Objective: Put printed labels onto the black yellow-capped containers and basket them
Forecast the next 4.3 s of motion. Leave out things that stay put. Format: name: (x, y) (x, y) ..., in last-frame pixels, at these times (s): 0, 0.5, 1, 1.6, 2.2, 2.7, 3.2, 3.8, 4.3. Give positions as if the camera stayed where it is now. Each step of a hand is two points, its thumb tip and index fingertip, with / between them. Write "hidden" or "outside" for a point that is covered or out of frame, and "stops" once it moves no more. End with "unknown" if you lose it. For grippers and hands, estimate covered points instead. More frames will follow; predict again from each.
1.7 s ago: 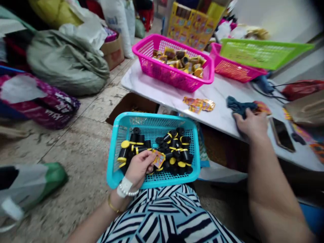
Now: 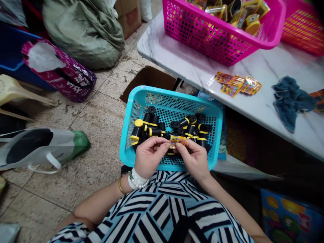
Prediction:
orange printed label sleeve: (177, 140) (173, 142) (169, 139) (170, 138) (177, 141) (175, 140) (177, 140) (176, 140) (172, 138)
black container with yellow cap: hidden hidden hidden (194, 139) (195, 140) (190, 140) (191, 139) (188, 141) (180, 142)
left hand: (169, 143)/(169, 144) (173, 147)/(171, 147) (168, 141)/(166, 141) (171, 136)/(165, 139) (177, 137)/(172, 140) (174, 137)/(171, 139) (176, 137)/(173, 139) (175, 139)/(173, 140) (178, 141)/(174, 137)
right hand: (177, 144)/(174, 148) (172, 147)/(171, 154) (172, 125)/(172, 122) (197, 134)/(189, 128) (197, 141)/(195, 129) (192, 142)/(194, 134) (194, 138)/(195, 135) (186, 144)/(195, 138) (181, 151)/(185, 140)

